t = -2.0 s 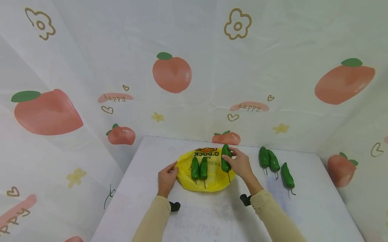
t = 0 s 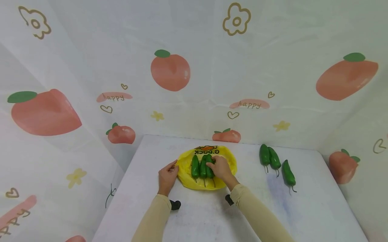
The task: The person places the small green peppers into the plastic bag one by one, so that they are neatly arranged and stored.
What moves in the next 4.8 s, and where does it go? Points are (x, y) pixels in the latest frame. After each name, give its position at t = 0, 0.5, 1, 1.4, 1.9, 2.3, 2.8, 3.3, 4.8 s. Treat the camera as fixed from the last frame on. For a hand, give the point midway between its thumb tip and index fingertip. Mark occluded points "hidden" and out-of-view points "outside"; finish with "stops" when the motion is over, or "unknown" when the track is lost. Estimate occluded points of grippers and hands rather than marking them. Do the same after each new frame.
right hand: (208, 162) (208, 163) (207, 161) (210, 157) (214, 158) (217, 157) (226, 155) (238, 155) (258, 150)

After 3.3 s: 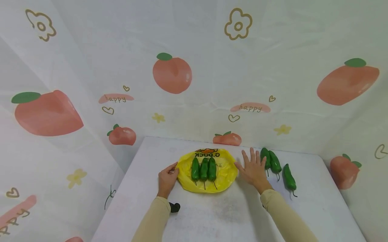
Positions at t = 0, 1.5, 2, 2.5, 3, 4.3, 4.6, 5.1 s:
small green pepper: (266, 158) (266, 158) (263, 156) (262, 158) (260, 158) (254, 160) (252, 160) (246, 157)
right hand: (238, 158) (258, 153) (263, 155) (264, 156) (263, 158) (256, 159) (254, 158) (248, 155)

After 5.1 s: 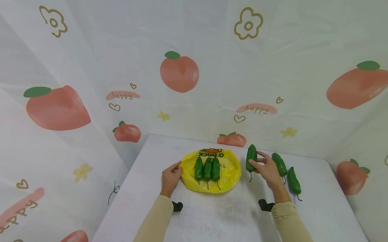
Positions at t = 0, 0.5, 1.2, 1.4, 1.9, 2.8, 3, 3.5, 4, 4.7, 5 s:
small green pepper: (251, 158) (244, 156) (229, 156) (223, 157) (215, 159) (205, 164) (204, 165) stops
right hand: (253, 156) (245, 153) (230, 154) (224, 155) (215, 156) (204, 161) (203, 162) (202, 162) (202, 164) stops

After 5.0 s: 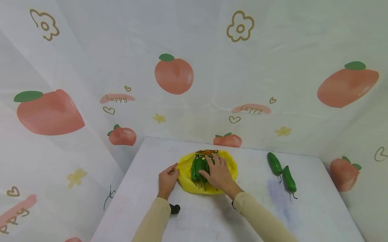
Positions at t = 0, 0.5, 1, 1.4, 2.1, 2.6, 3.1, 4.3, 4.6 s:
right hand: (202, 165) (207, 163) (212, 163) (218, 162) (230, 160) (239, 161) (247, 162) (268, 162) (270, 163)

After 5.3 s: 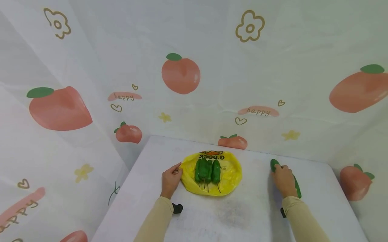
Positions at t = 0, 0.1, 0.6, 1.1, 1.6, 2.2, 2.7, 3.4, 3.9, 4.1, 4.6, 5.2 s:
small green pepper: (276, 169) (276, 169) (271, 173) (268, 171) (262, 168) (253, 165) (242, 164) (230, 167) (223, 168) (220, 168) (215, 168) (214, 168)
right hand: (275, 172) (274, 173) (273, 171) (269, 168) (263, 165) (255, 161) (243, 160) (230, 164) (222, 165) (219, 165) (213, 165) (212, 164)

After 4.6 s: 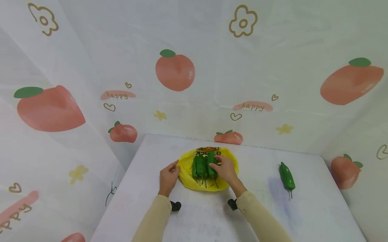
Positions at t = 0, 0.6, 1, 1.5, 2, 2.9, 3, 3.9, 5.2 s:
right hand: (210, 161) (209, 161) (208, 162) (209, 160) (212, 160) (221, 162) (223, 162) unknown

